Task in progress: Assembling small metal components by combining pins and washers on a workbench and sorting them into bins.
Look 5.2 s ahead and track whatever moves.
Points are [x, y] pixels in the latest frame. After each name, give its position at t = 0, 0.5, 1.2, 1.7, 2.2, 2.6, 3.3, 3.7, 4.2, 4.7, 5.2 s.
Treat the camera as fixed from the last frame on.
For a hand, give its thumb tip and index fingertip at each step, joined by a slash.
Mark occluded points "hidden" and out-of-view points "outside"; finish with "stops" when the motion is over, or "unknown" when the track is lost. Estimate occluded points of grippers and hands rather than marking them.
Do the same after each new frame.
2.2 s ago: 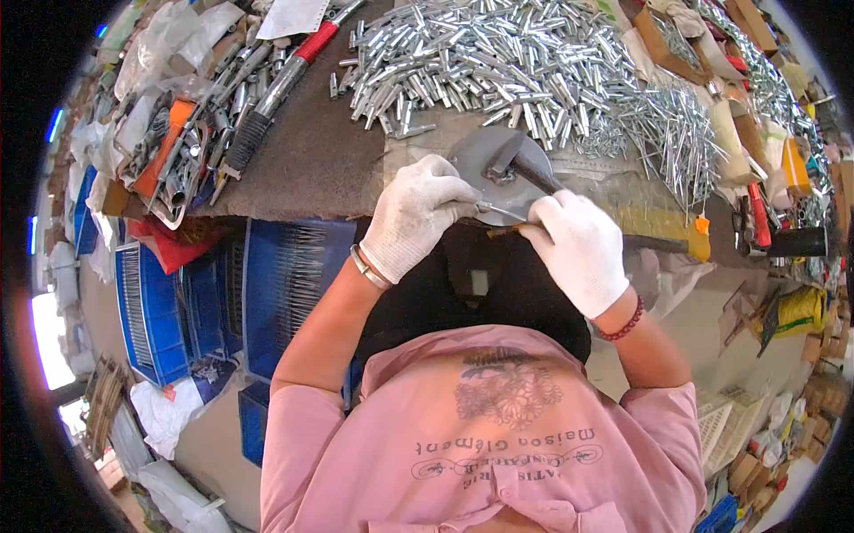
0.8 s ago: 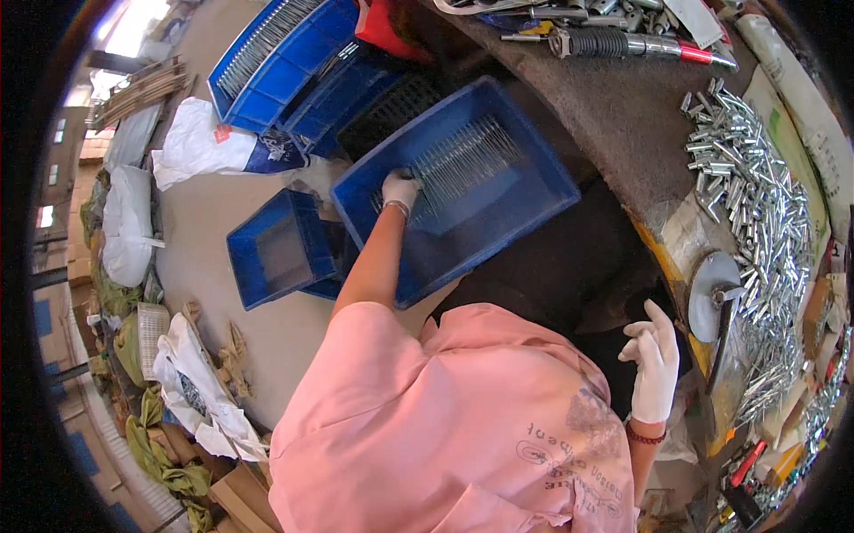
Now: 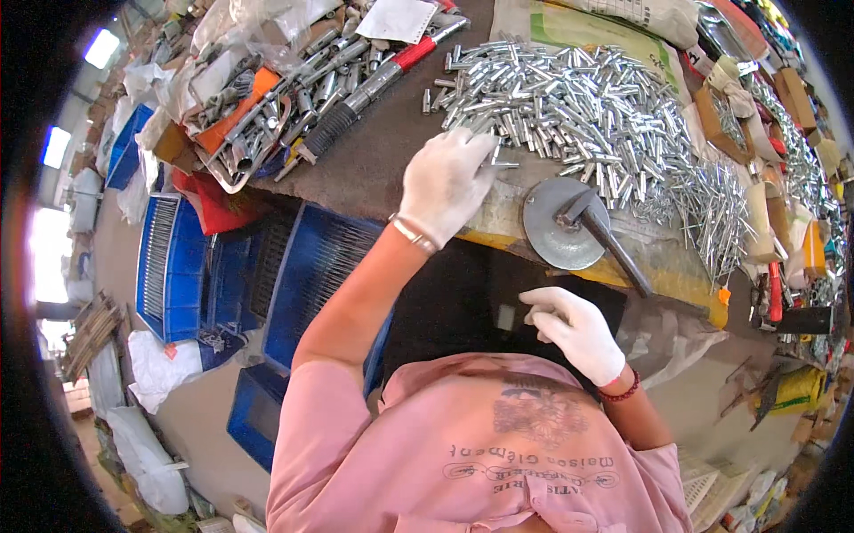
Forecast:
silver metal sleeve: [495, 152] [525, 201] [535, 227] [554, 249] [544, 235] [544, 245] [544, 244] [545, 245] [546, 245] [540, 244] [548, 243]
thin metal pin: hidden hidden [709, 253] [611, 266] [573, 246] [570, 253] [580, 254] stops
left hand: [493, 163]/[492, 151] [521, 206]/[524, 198] [532, 241]/[538, 231] [549, 250]/[551, 243] [534, 243]/[538, 233] [533, 250]/[537, 242] stops
right hand: [536, 317]/[524, 300] [601, 309]/[602, 293] [698, 268]/[702, 264] [601, 269]/[603, 265] [596, 256]/[596, 256] [589, 259]/[591, 262] [646, 228]/[648, 228] [649, 224]/[650, 221] [569, 248]/[570, 247] [566, 256]/[563, 246] [617, 268]/[618, 236]

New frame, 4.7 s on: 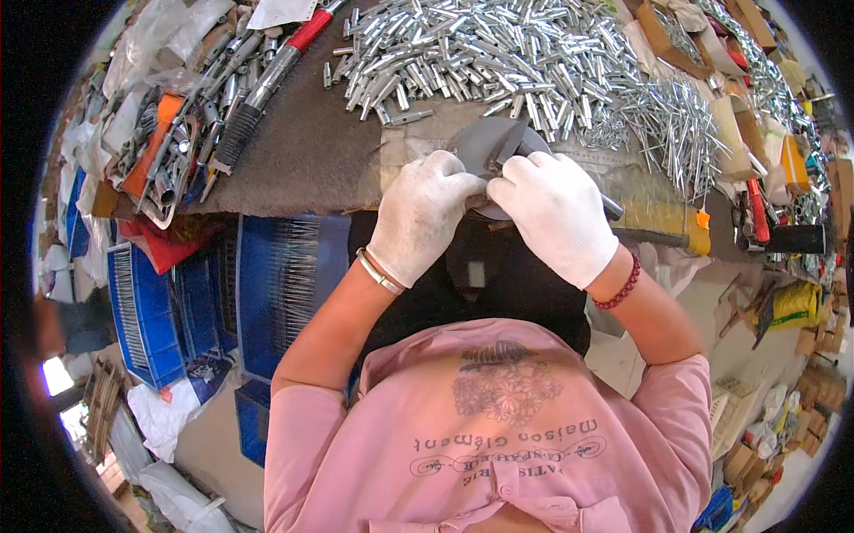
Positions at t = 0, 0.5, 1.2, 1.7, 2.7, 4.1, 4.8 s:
small hammer with dark handle: [526, 151] [547, 178] [541, 182] [531, 197] [547, 185] [546, 165] [546, 165]
silver metal sleeve: [478, 197] [486, 195] [485, 195] [476, 201] [480, 196] [480, 207] [422, 197]
thin metal pin: [524, 202] [525, 202] [517, 193] [517, 194] [517, 195] [504, 225] [448, 261]
left hand: [470, 203]/[475, 198] [470, 204]/[472, 198] [469, 205]/[473, 196] [466, 208]/[469, 199] [470, 207]/[469, 199] [462, 212]/[468, 193] [427, 230]/[401, 188]
right hand: [508, 205]/[502, 195] [569, 208]/[562, 172] [564, 212]/[551, 175] [557, 235]/[537, 195] [562, 232]/[548, 184] [522, 245]/[525, 238] [493, 276]/[477, 235]

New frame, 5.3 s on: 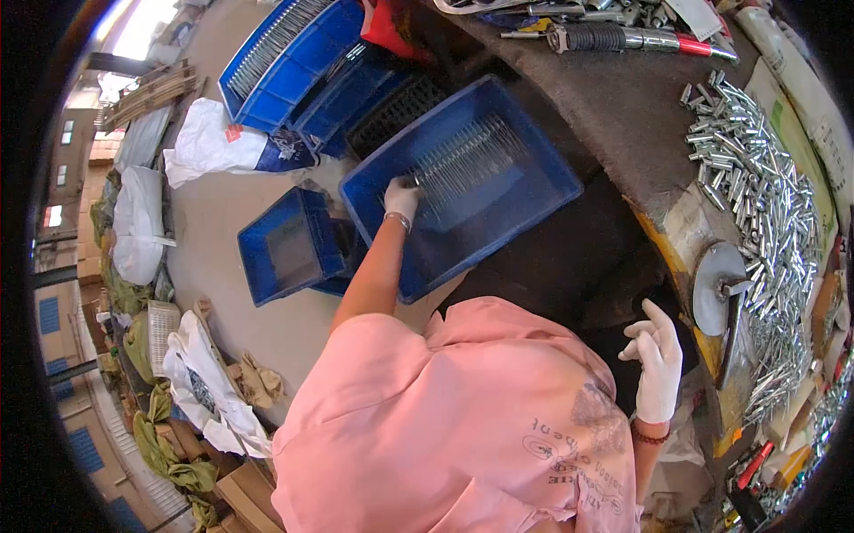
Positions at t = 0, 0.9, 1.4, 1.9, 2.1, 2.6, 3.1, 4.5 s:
silver metal sleeve: hidden [704, 181] [719, 241] [688, 252] [691, 259] [681, 258] [694, 281] [694, 291]
thin metal pin: hidden hidden [763, 366] [746, 323] [703, 283] [694, 278] [701, 304] [707, 322]
left hand: [424, 192]/[412, 179] [695, 185]/[707, 185] [729, 236]/[737, 227] [682, 240]/[691, 240] [683, 249]/[691, 247] [674, 253]/[684, 251] [686, 279]/[695, 273] [683, 285]/[691, 283]
right hand: [645, 336]/[646, 305] [647, 350]/[653, 333] [760, 372]/[759, 369] [744, 336]/[747, 331] [699, 294]/[699, 289] [695, 296]/[690, 298] [706, 320]/[709, 322] [743, 335]/[745, 342]

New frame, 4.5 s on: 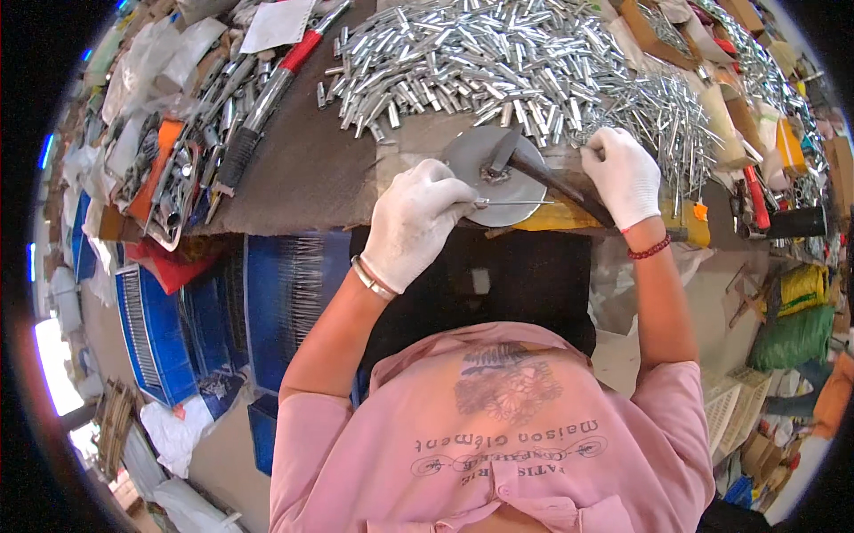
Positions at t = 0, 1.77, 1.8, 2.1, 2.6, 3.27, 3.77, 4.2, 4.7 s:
small hammer with dark handle: [544, 177] [521, 173] [520, 172] [520, 164] stops
silver metal sleeve: [478, 203] [473, 206] [473, 206] [474, 207] [451, 216] [298, 341] hidden hidden hidden
thin metal pin: [520, 203] [511, 209] [512, 209] [500, 225] [472, 261] [319, 342] hidden hidden hidden
silver metal sleeve: hidden hidden hidden hidden hidden hidden hidden [349, 115] [378, 142]
left hand: [464, 211]/[465, 203] [457, 215]/[461, 204] [457, 215]/[461, 203] [461, 217]/[463, 203] [460, 240]/[436, 198] [312, 336]/[301, 336] [290, 319]/[286, 322] [369, 126]/[350, 104] [379, 150]/[381, 137]
right hand: [588, 151]/[597, 153] [546, 211]/[529, 172] [546, 204]/[530, 166] [524, 237]/[526, 224] [477, 288]/[471, 269] [481, 276]/[459, 252] [476, 285]/[460, 266] [472, 294]/[455, 273] [598, 247]/[594, 227]

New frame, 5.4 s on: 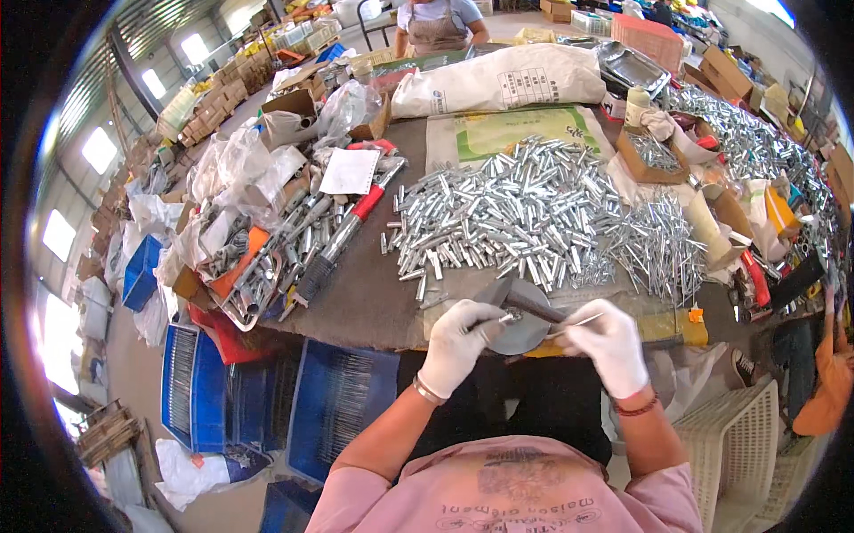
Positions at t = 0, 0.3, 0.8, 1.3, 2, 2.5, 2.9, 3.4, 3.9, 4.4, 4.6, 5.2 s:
silver metal sleeve: [504, 318] [487, 325] [496, 335] [498, 337] stops
thin metal pin: [574, 326] [543, 339] [527, 334] [525, 337] [522, 341] [527, 341] [531, 341] [530, 342] hidden hidden hidden hidden
left hand: [502, 332]/[502, 321] [488, 319]/[499, 308] [492, 340]/[491, 330] [495, 342]/[496, 333] [497, 346]/[495, 339] [491, 345]/[491, 339] [494, 345]/[492, 338] [495, 349]/[495, 341] [494, 345]/[496, 338] [493, 337]/[495, 331] [494, 341]/[495, 334] [493, 344]/[494, 339]
right hand: [569, 329]/[571, 326] [545, 339]/[543, 335] [541, 339]/[539, 334] [549, 339]/[551, 342] [539, 342]/[538, 342] [529, 344]/[522, 340] [594, 291]/[591, 287] [591, 293]/[587, 291] [575, 281]/[582, 281] [526, 317]/[528, 317] [519, 328]/[520, 328] [523, 342]/[519, 330]

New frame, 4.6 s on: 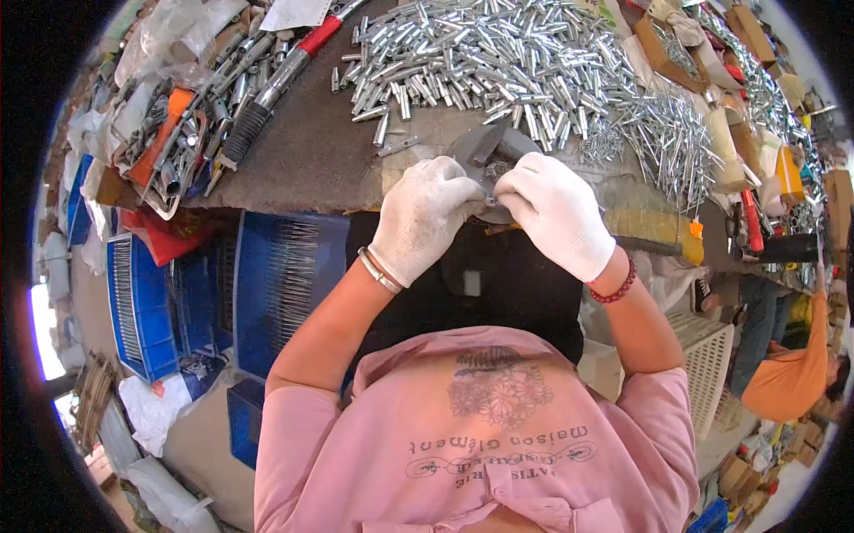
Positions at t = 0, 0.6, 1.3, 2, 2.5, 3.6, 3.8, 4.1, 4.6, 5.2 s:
small hammer with dark handle: [512, 152] [512, 152] [520, 227] [533, 174] stops
silver metal sleeve: [483, 201] [484, 207] [482, 206] [483, 202] [454, 205] hidden hidden hidden hidden hidden
thin metal pin: hidden hidden [529, 213] [502, 238] [470, 251] hidden hidden hidden hidden hidden
silver metal sleeve: hidden hidden hidden [402, 150] [402, 150] [402, 150] [402, 150] [396, 144] [484, 203] [480, 203]
thin metal pin: hidden hidden hidden hidden hidden hidden hidden hidden [635, 131] [510, 207]
left hand: [471, 210]/[473, 202] [469, 213]/[471, 207] [472, 218]/[471, 206] [470, 219]/[474, 200] [459, 234]/[441, 192] [251, 287]/[247, 286] [344, 172]/[338, 163] [390, 149]/[385, 142] [477, 206]/[476, 199] [470, 212]/[471, 203]
right hand: [506, 196]/[507, 196] [509, 215]/[507, 199] [556, 261]/[531, 232] [518, 255]/[515, 243] [480, 280]/[469, 254] [488, 285]/[470, 264] [475, 288]/[466, 274] [576, 226]/[579, 217] [629, 145]/[628, 150] [534, 210]/[534, 211]

